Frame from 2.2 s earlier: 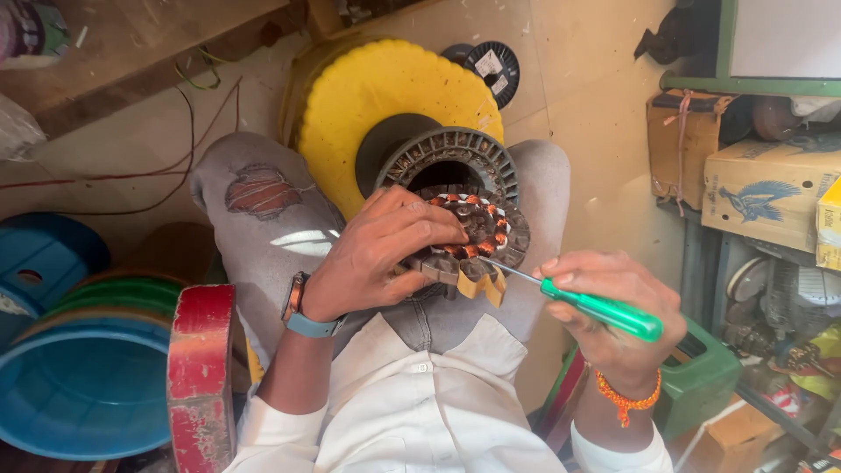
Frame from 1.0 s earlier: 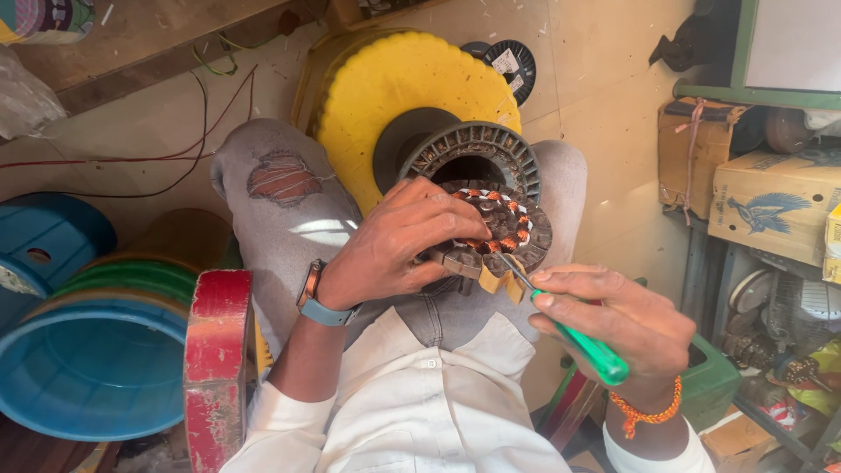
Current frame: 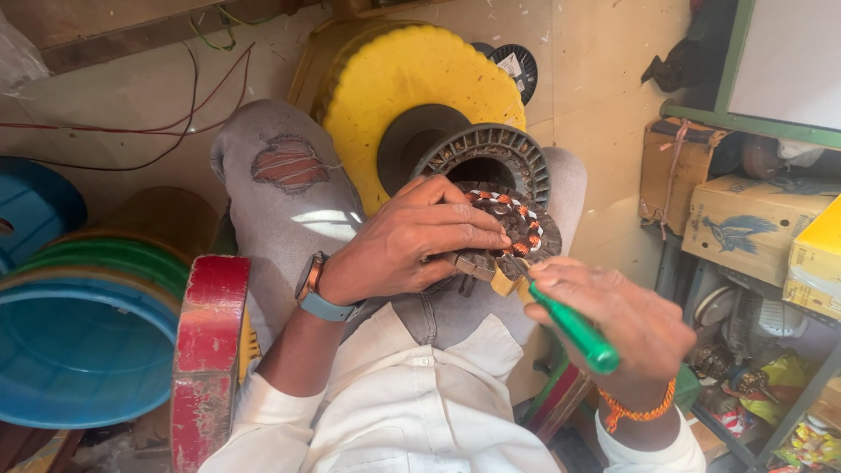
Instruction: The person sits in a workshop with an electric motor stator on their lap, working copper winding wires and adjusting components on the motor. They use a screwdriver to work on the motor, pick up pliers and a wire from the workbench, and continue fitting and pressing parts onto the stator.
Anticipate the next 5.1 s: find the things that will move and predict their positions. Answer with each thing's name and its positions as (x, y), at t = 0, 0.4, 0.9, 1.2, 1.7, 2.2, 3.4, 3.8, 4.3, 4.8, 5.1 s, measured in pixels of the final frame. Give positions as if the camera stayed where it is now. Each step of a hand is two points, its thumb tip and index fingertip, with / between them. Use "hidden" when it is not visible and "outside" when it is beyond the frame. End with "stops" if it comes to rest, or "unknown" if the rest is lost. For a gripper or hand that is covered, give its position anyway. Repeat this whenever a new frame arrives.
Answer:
motor stator with copper windings and shaft: (499, 234) (496, 238) (507, 238) (503, 238) (508, 241) (503, 235) (417, 176) (431, 169) (433, 161) (426, 137) (427, 140)
green-handled screwdriver: (557, 313) (550, 326) (617, 335) (553, 313) (572, 290) outside hidden hidden hidden outside hidden
left hand: (464, 269)/(503, 243) (458, 272)/(499, 242) (458, 268)/(507, 217) (457, 270)/(499, 234) (458, 261)/(500, 233) (450, 263)/(499, 227) (366, 196)/(348, 163) (387, 192)/(375, 168) (385, 177)/(371, 147) (389, 152)/(371, 105) (385, 138)/(373, 75)
right hand: (529, 298)/(555, 276) (521, 312)/(548, 290) (612, 350)/(635, 310) (534, 304)/(565, 283) (556, 272)/(577, 263) outside (473, 243)/(478, 222) (453, 241)/(464, 222) (461, 243)/(465, 229) (454, 240)/(451, 227) (449, 285)/(445, 270)

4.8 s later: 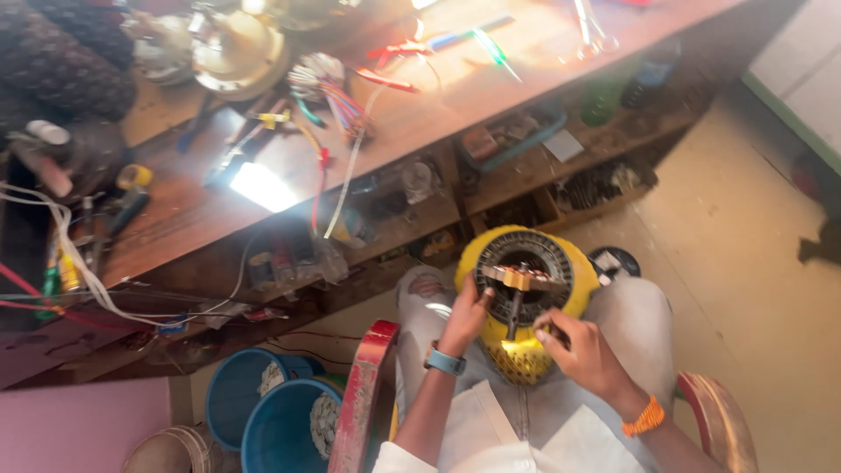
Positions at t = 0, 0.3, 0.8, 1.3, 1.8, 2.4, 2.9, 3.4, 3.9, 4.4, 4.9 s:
motor stator with copper windings and shaft: (522, 279) (523, 282) (520, 283) (531, 277) (539, 281) (547, 276) (544, 275) (543, 278) (542, 278) (541, 276) (538, 283)
left hand: (494, 285)/(484, 263) (493, 280)/(482, 247) (495, 275)/(521, 241) (532, 264)/(564, 244) (518, 324)/(515, 276) (546, 313)/(533, 269) (532, 285)/(527, 269) (478, 263)/(480, 258) (515, 280)/(515, 267) (514, 262)/(513, 253) (517, 271)/(517, 264)
right hand: (542, 333)/(542, 328) (533, 353)/(531, 346) (517, 375)/(512, 383) (512, 375)/(504, 384) (515, 372)/(504, 379) (517, 333)/(516, 338) (550, 296)/(542, 308) (554, 319)/(543, 335) (551, 325)/(539, 334) (585, 305)/(572, 314) (626, 343)/(617, 351)

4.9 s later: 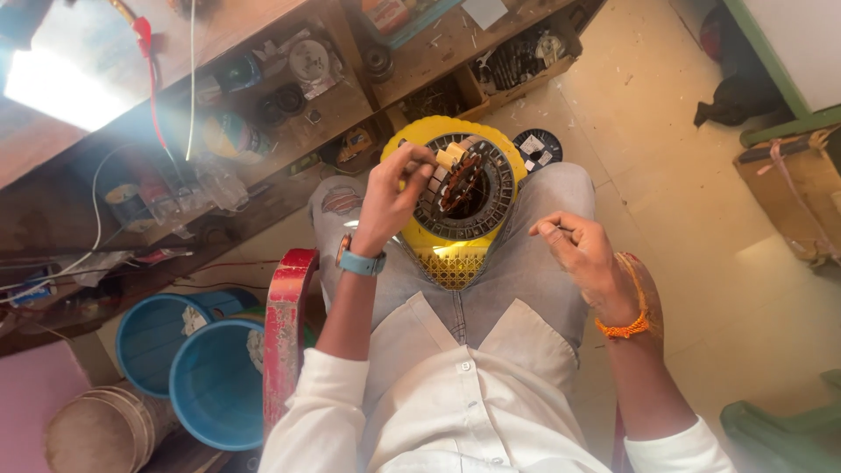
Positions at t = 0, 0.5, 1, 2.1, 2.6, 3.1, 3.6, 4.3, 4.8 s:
left hand: (432, 166)/(432, 158) (462, 183)/(440, 162) (449, 200)/(443, 175) (467, 193)/(451, 173) (468, 190)/(453, 163) (451, 186)/(435, 133) (449, 157)/(456, 124) (470, 193)/(449, 144) (472, 184)/(452, 164)
right hand: (544, 228)/(535, 236) (550, 238)/(552, 208) (463, 242)/(467, 217) (496, 225)/(489, 223) (485, 152)/(484, 153) (463, 122)/(468, 118) (448, 171)/(462, 163) (534, 205)/(534, 200) (498, 134)/(502, 137)

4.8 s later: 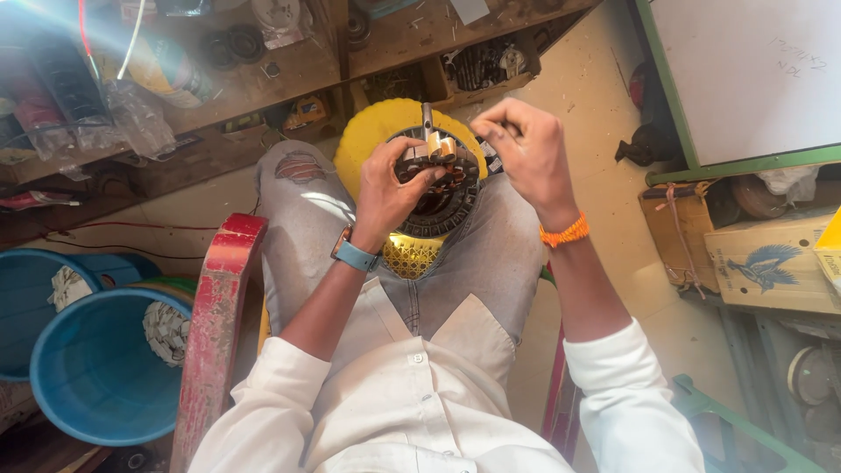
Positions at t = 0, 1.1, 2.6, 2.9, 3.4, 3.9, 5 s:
motor stator with copper windings and shaft: (435, 163) (439, 161) (439, 163) (439, 161) (438, 159) (436, 166) (445, 178)
left hand: (441, 171)/(422, 148) (433, 136)/(434, 120) (453, 172)/(433, 153) (452, 173)/(432, 154) (448, 173)/(427, 154) (423, 137)/(417, 100) (431, 145)/(429, 139)
right hand: (479, 124)/(481, 128) (453, 174)/(465, 176) (495, 133)/(497, 134) (484, 188)/(486, 186) (472, 118)/(474, 118) (433, 124)/(433, 116) outside

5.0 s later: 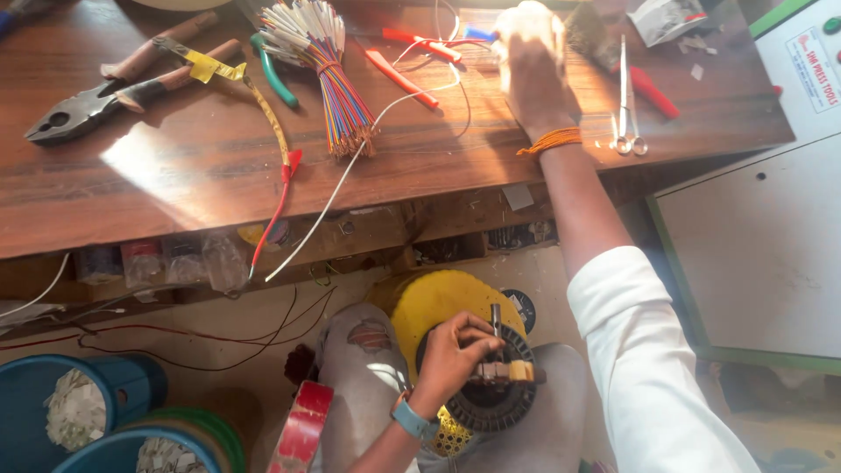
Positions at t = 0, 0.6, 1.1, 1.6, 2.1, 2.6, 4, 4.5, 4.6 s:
motor stator with copper windings and shaft: (502, 374) (503, 375) (503, 370) (487, 367) (484, 367) (481, 358) stops
dark gray marker pen: (497, 38) (555, 19) (597, 88) (687, 233) (554, 467) (513, 435) (502, 424) (514, 431) (548, 435)
blue marker cap: (478, 35) (547, 11) (587, 67) hidden hidden hidden hidden hidden hidden
left hand: (492, 340)/(489, 332) (494, 344)/(490, 335) (489, 342)/(485, 334) (474, 339)/(466, 327) (467, 332)/(459, 321) (463, 326)/(453, 316) stops
right hand: (507, 50)/(504, 33) (553, 24)/(554, 12) (599, 98)/(582, 88) (715, 207)/(702, 194) (533, 450)/(547, 428) (497, 396)/(512, 404) (486, 390)/(503, 395) (499, 396)/(516, 399) (536, 403)/(554, 405)

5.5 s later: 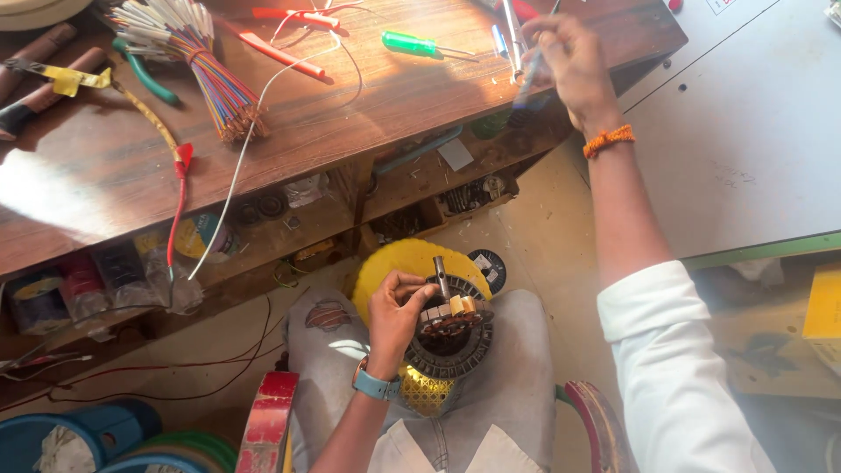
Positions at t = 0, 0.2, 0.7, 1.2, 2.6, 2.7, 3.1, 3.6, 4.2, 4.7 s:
motor stator with copper windings and shaft: (449, 314) (452, 315) (455, 316) (452, 317) (456, 317) (458, 317) (462, 318) stops
dark gray marker pen: (530, 76) (529, 41) (519, 44) (508, 47) (472, 49) (468, 43) stops
blue marker cap: (499, 41) (499, 41) (499, 41) (491, 37) (443, 35) (437, 26) stops
left hand: (431, 287)/(424, 284) (432, 287)/(425, 285) (436, 287)/(427, 285) (434, 289)/(427, 286) (437, 290)/(429, 287) (437, 288)/(431, 287) (440, 291)/(435, 288) stops
right hand: (539, 36)/(526, 22) (534, 36)/outside (526, 13)/(525, 6) (481, 33)/outside (488, 59)/(491, 47) (478, 58)/(479, 39) (470, 51)/(472, 32) (469, 35)/(470, 1) (463, 24)/(425, 8) (449, 27)/(420, 5)

